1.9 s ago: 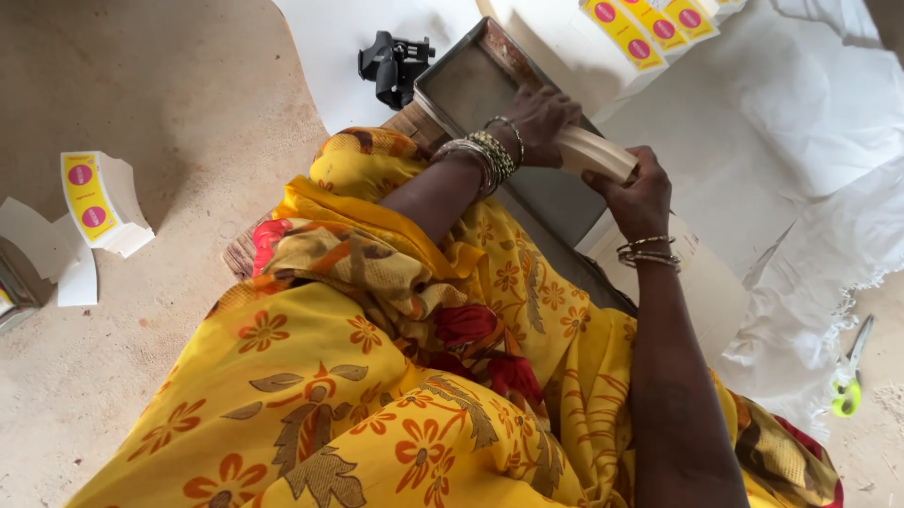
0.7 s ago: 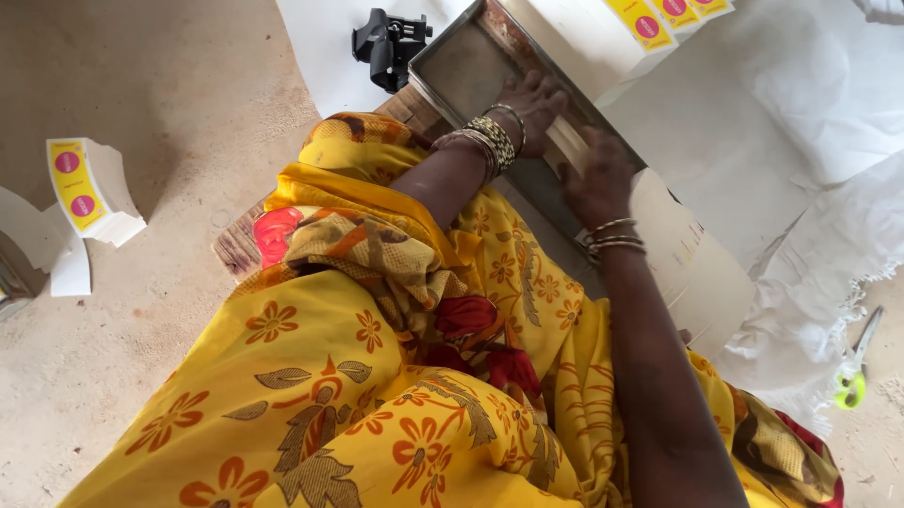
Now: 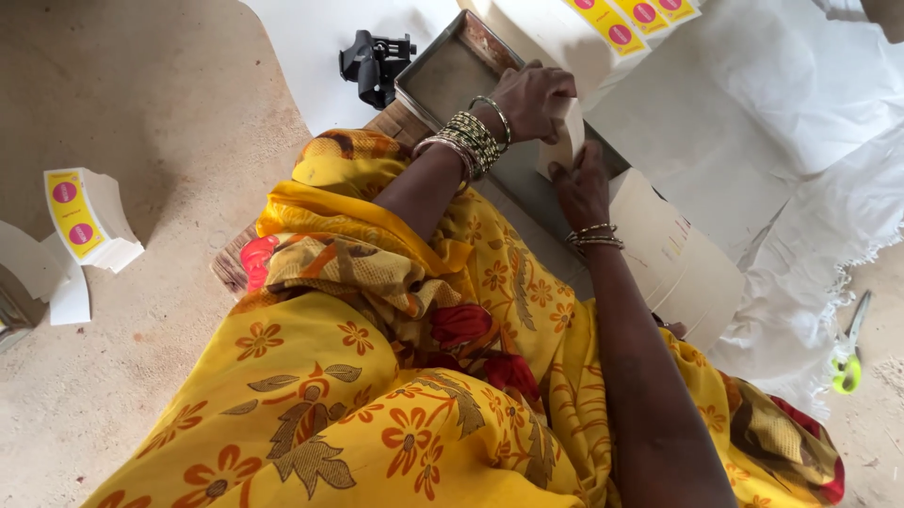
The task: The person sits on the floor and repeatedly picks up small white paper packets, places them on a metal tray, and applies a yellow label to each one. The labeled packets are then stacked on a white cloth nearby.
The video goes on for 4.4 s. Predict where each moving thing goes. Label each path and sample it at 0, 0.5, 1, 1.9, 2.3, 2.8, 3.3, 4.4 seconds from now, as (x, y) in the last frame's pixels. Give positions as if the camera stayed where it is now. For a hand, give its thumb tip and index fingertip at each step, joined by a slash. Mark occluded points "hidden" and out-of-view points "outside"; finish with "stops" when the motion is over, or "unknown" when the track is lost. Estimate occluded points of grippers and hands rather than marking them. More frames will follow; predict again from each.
bundle of yellow-printed paper cup blanks: (562, 138) (586, 154) (601, 189) (600, 202) hidden hidden hidden hidden
left hand: (556, 141)/(573, 94) (577, 138)/(590, 93) (608, 170)/(593, 187) (594, 214)/(589, 188) (594, 207)/(596, 197) (591, 146)/(593, 141) outside outside
right hand: (551, 165)/(575, 150) (567, 173)/(598, 167) (583, 180)/(626, 192) (625, 177)/(644, 162) (618, 185)/(649, 163) (638, 181)/(678, 148) (709, 112)/(743, 74) (623, 19)/outside

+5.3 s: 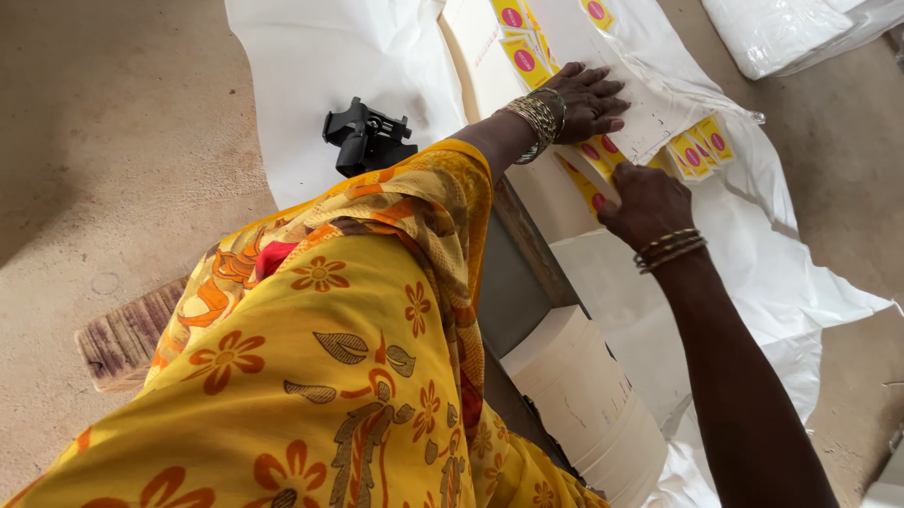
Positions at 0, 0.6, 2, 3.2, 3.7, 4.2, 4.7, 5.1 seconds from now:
bundle of yellow-printed paper cup blanks: (590, 178) (606, 152) (596, 484) (531, 393) (599, 380) (593, 363) (634, 398) hidden
left hand: (620, 127)/(627, 101) (624, 126)/(629, 106) (509, 278)/(524, 261) (502, 267)/(520, 253) (539, 289)/(523, 279) (536, 311)/(525, 302) (553, 317)/(530, 312) (567, 218)/(545, 208)
right hand: (598, 203)/(622, 186) (620, 175)/(622, 156) (563, 306)/(599, 282) (526, 315)/(542, 304) (505, 330)/(525, 331) (558, 370)/(577, 365) (574, 346)/(599, 335) (552, 322)/(592, 302)

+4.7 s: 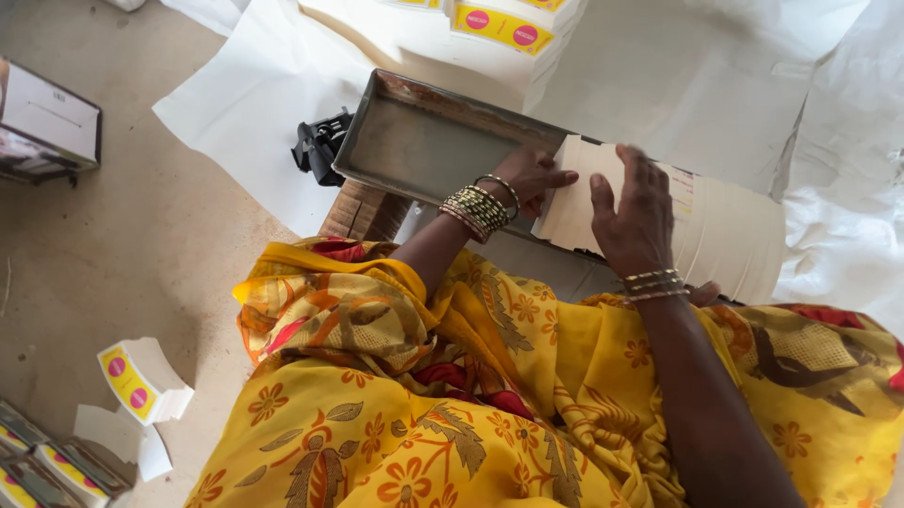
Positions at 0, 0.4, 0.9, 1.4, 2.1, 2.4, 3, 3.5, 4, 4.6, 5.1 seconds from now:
bundle of yellow-printed paper cup blanks: (501, 28) (501, 28) (501, 28) (472, 58) (462, 38) (458, 17) (506, 137) (496, 160) (488, 176) (502, 177) (507, 162)
left hand: (572, 173)/(555, 184) (519, 78)/(500, 86) outside outside outside outside (519, 183)/(516, 150) (491, 173)/(489, 145) (490, 166)/(493, 142) (512, 164)/(505, 128) (534, 144)/(511, 158)
right hand: (594, 184)/(617, 156) (568, 178)/(598, 132) (524, 105)/(542, 48) (518, 80)/(517, 44) (505, 34)/(501, 21) (501, 42)/(500, 16) (521, 150)/(529, 144) (512, 169)/(527, 140) (495, 190)/(492, 148) (504, 188)/(520, 170) (504, 182)/(529, 158)

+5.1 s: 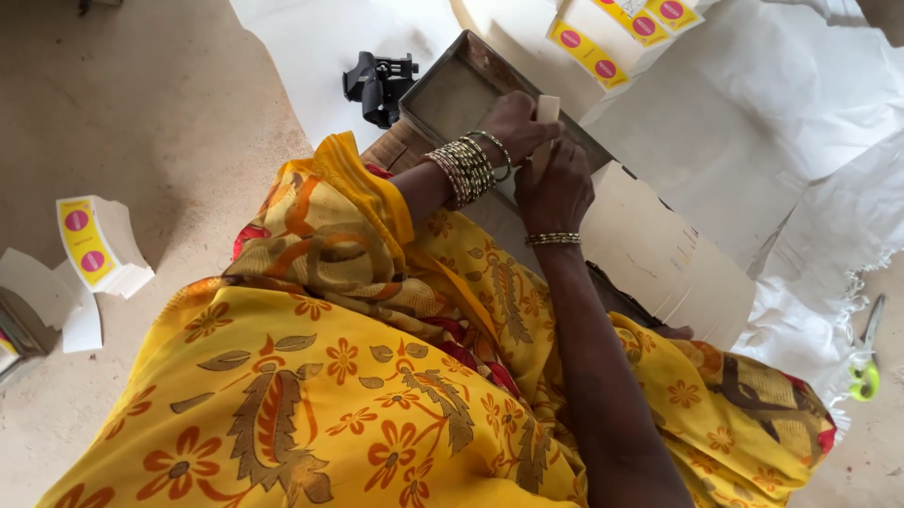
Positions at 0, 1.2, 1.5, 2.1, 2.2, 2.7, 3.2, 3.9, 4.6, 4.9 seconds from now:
bundle of yellow-printed paper cup blanks: (544, 134) (561, 188) (563, 187) hidden hidden hidden hidden hidden hidden hidden
bundle of yellow-printed paper cup blanks: (588, 54) (588, 54) (588, 54) (588, 54) (588, 54) (588, 54) (558, 58) (547, 22) stops
left hand: (569, 130)/(538, 137) (572, 159)/(560, 170) (568, 161)/(557, 168) (573, 167)/(582, 154) (544, 160)/(570, 134) outside outside outside outside outside
right hand: (526, 157)/(559, 142) (561, 181)/(601, 148) (558, 183)/(581, 148) (569, 197)/(566, 165) (567, 197)/(573, 168) (576, 110)/(603, 74) (569, 84)/(590, 45) (571, 53)/(574, 38) (559, 50)/(553, 33) (558, 52)/(551, 33)

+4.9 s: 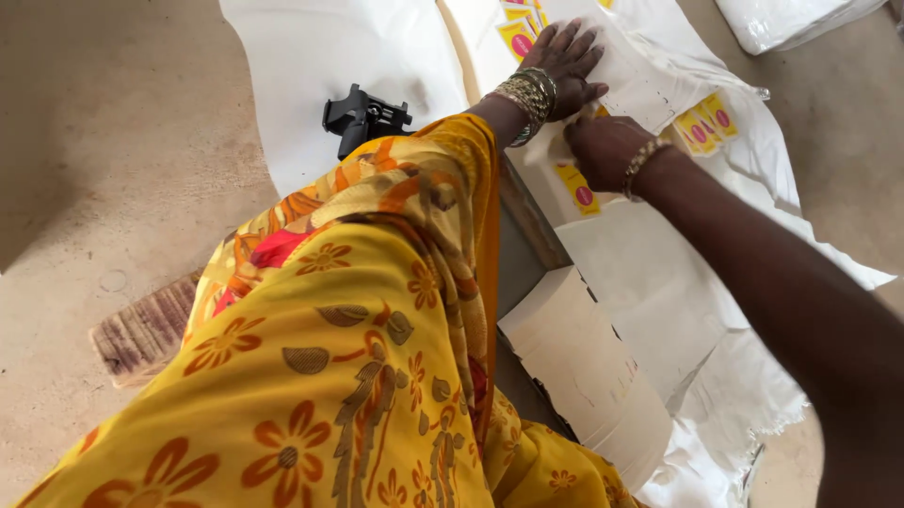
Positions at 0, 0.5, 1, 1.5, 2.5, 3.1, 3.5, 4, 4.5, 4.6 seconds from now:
bundle of yellow-printed paper cup blanks: (576, 130) (592, 282) (522, 242) (502, 251) (516, 326) (525, 310) hidden hidden hidden hidden
single yellow-printed paper cup blank: hidden hidden hidden hidden hidden hidden hidden (523, 301) (560, 136) (558, 127)
left hand: (604, 84)/(598, 41) (544, 237)/(547, 213) (492, 253)/(509, 225) (488, 241)/(511, 215) (531, 276)/(530, 258) (530, 325)/(511, 306) (513, 310)/(494, 294) (507, 321)/(498, 301) (548, 160)/(544, 138) (551, 140)/(545, 120)
right hand: (583, 168)/(583, 149) (586, 276)/(594, 275) (517, 251)/(560, 229) (498, 277)/(522, 258) (488, 359)/(535, 332) (575, 294)/(607, 275) (580, 283)/(578, 274) (551, 269)/(563, 274) (547, 237)/(577, 218) (543, 235)/(576, 210)

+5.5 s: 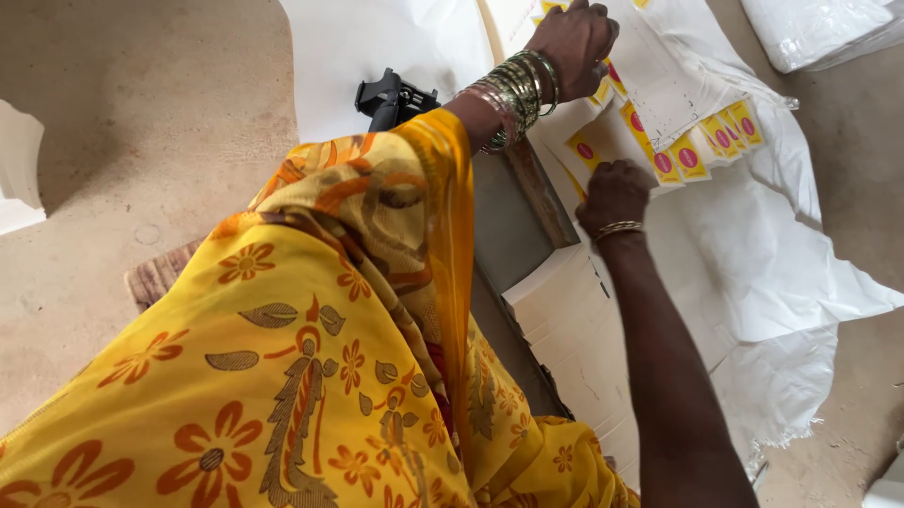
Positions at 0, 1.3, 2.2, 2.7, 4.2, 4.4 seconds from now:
bundle of yellow-printed paper cup blanks: (585, 164) (589, 147) (580, 130) (601, 171) (505, 286) (521, 242)
single yellow-printed paper cup blank: (600, 87) hidden hidden hidden (521, 208) (540, 162)
left hand: (600, 71)/(596, 54) (639, 80)/(636, 35) (642, 73)/(639, 29) (639, 77)/(638, 33) (484, 264)/(502, 250) (506, 214)/(522, 194)
right hand: (591, 202)/(607, 178) (586, 180)/(597, 160) (600, 155)/(588, 139) (605, 210)/(619, 191) (492, 299)/(520, 275) (495, 274)/(523, 264)

